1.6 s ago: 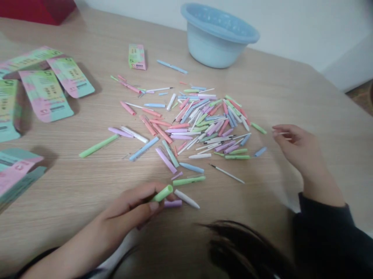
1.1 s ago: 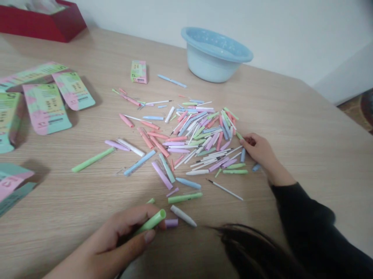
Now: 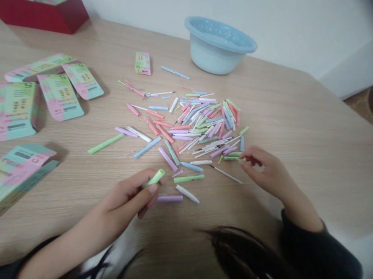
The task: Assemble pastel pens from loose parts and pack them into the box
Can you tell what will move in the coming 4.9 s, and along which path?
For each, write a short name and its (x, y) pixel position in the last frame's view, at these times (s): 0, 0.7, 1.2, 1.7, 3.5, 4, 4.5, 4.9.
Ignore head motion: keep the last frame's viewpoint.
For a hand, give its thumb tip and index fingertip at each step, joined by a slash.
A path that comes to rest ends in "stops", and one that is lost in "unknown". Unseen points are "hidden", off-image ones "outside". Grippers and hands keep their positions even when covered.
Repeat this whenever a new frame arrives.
green pen barrel: (155, 179) (125, 166) (128, 168) hidden (120, 173) stops
small green pen plunger: hidden hidden hidden hidden hidden (176, 107) (174, 124) (171, 148)
left hand: (160, 185)/(155, 201) (127, 170)/(127, 158) (130, 171)/(132, 162) (138, 182)/(141, 192) unknown
right hand: (241, 161)/(240, 161) (216, 164)/(214, 165) (192, 151)/(191, 154) (178, 170)/(173, 178) (208, 135)/(201, 132) (183, 103)/(178, 106) (170, 108)/(170, 115) (178, 196)/(169, 216)

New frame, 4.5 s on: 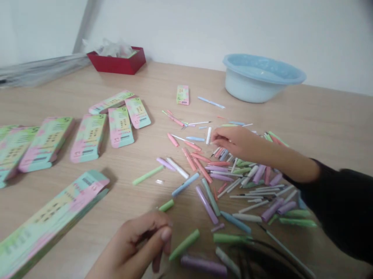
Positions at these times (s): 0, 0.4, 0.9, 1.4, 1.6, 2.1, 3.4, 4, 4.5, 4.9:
green pen barrel: (163, 208) (163, 208) (163, 208) (163, 208) (163, 208) (167, 215) hidden hidden outside outside
small green pen plunger: (217, 161) (221, 198) outside outside outside outside hidden hidden hidden outside
right hand: (215, 144)/(212, 150) outside outside outside outside outside outside unknown

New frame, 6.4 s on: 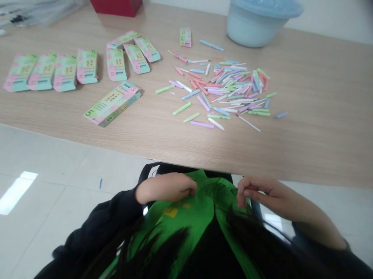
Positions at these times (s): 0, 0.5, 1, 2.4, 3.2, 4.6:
small green pen plunger: hidden hidden hidden (178, 94) (167, 100) (207, 97)
left hand: (186, 192)/(193, 205) (194, 123)/(202, 130) (215, 105)/(211, 114) (182, 94)/(180, 100) (170, 99)/(171, 105) (208, 99)/(209, 98)
right hand: (243, 194)/(240, 202) (240, 134)/(231, 141) (207, 105)/(209, 112) (228, 89)/(227, 90) (209, 75)/(206, 80) (207, 99)/(210, 99)

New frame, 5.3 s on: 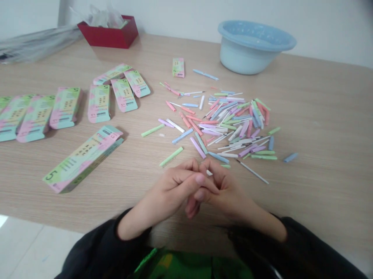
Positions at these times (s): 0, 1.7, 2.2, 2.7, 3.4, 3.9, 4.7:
green pen barrel: hidden (245, 105) (236, 109) (239, 98) (230, 144) (218, 160) (224, 184)
small green pen plunger: hidden hidden hidden (171, 176) (178, 165) (160, 160) (163, 158)
right hand: (195, 198)/(205, 183) (250, 103)/(243, 105) (238, 111)/(236, 111) (227, 115)/(230, 122) (219, 160)/(222, 161) (211, 168)/(211, 168) (214, 181)/(205, 183)

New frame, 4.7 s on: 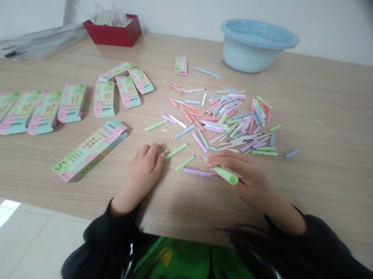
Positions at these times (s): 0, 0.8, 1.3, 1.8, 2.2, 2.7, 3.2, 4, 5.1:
green pen barrel: (224, 174) (170, 163) (134, 158) (139, 160) (143, 165) (152, 170) (161, 173) (159, 166) (155, 160)
small green pen plunger: (166, 152) (163, 154) (162, 155) (163, 156) (155, 159) (152, 164) (156, 169) hidden hidden
left hand: (163, 154)/(164, 149) (174, 165)/(179, 170) (139, 159)/(142, 166) (145, 162)/(147, 167) (154, 163)/(158, 162) (163, 168)/(166, 177) (169, 171)/(178, 171) (175, 172)/(177, 165) (159, 164)/(164, 169)
right hand: (216, 171)/(206, 172) (219, 161)/(215, 152) (183, 153)/(176, 155) (166, 152)/(164, 157) (158, 154)/(155, 161) (158, 158)/(164, 164) (161, 166)/(166, 175) (180, 160)/(178, 164) (209, 121)/(202, 124)

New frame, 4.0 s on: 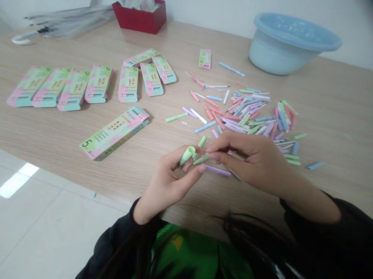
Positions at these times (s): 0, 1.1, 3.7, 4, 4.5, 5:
green pen barrel: (187, 156) (178, 150) (173, 154) (190, 154) (207, 168) (216, 169)
white ink refill: hidden hidden (223, 98) (240, 90) (260, 137) (252, 155)
left hand: (203, 164)/(205, 158) (183, 154)/(186, 160) (181, 157)/(181, 155) (193, 156)/(200, 158) (214, 173)/(223, 172) (221, 176)/(236, 170)
right hand: (212, 154)/(209, 157) (231, 118)/(223, 121) (229, 100)/(225, 105) (243, 76)/(238, 83) (268, 117)/(255, 137) (250, 154)/(246, 167)

